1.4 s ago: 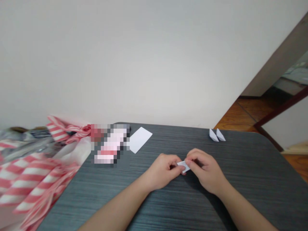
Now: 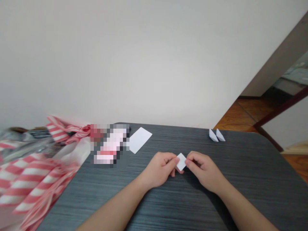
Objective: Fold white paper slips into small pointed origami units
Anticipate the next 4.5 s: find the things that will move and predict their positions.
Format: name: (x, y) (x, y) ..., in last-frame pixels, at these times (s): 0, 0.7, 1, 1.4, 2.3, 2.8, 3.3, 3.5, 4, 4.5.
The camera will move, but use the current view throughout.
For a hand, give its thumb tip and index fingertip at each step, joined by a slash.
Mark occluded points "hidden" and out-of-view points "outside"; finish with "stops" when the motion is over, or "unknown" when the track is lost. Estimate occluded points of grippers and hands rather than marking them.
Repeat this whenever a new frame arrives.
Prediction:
left hand: (180, 159)/(182, 173) (179, 158)/(181, 171) (180, 158)/(183, 169) (180, 158)/(180, 171) (180, 159)/(178, 169) (180, 159)/(180, 170) (180, 158)/(179, 170) (180, 159)/(178, 172) (185, 167)/(186, 168) (182, 163)/(180, 173)
right hand: (185, 161)/(187, 171) (187, 160)/(189, 168) (188, 159)/(191, 169) (184, 163)/(185, 169) (184, 165)/(187, 174) (186, 160)/(190, 169) (183, 169)/(182, 166) (184, 167)/(182, 167) (186, 160)/(187, 165) (185, 160)/(186, 164)

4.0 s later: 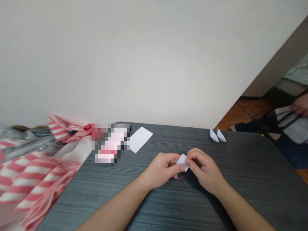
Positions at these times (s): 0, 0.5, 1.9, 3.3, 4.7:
left hand: (186, 168)/(187, 169) (183, 163)/(182, 173) (182, 161)/(179, 173) (183, 162)/(183, 174) (182, 160)/(180, 173)

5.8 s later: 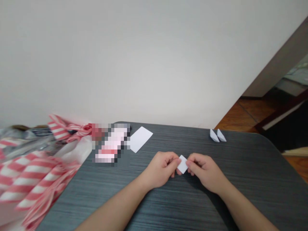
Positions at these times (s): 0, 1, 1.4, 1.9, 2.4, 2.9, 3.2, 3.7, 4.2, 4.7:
folded white paper slip: (182, 164) (185, 156) (179, 155) (181, 166) (181, 163) (180, 164) (181, 163) (183, 162) (182, 162) (181, 161)
left hand: (181, 160)/(180, 173) (179, 155)/(178, 159) (181, 158)/(181, 166) (182, 162)/(178, 177) (181, 158)/(179, 168) (180, 158)/(179, 170) (182, 160)/(183, 172) (181, 161)/(184, 169) (182, 161)/(183, 172) (184, 165)/(183, 172)
right hand: (187, 163)/(190, 172) (191, 157)/(192, 165) (185, 163)/(178, 159) (187, 163)/(182, 159) (188, 163)/(184, 165) (184, 169)/(181, 168) (185, 164)/(184, 171) (184, 165)/(182, 165) (185, 163)/(187, 171) (186, 163)/(189, 171)

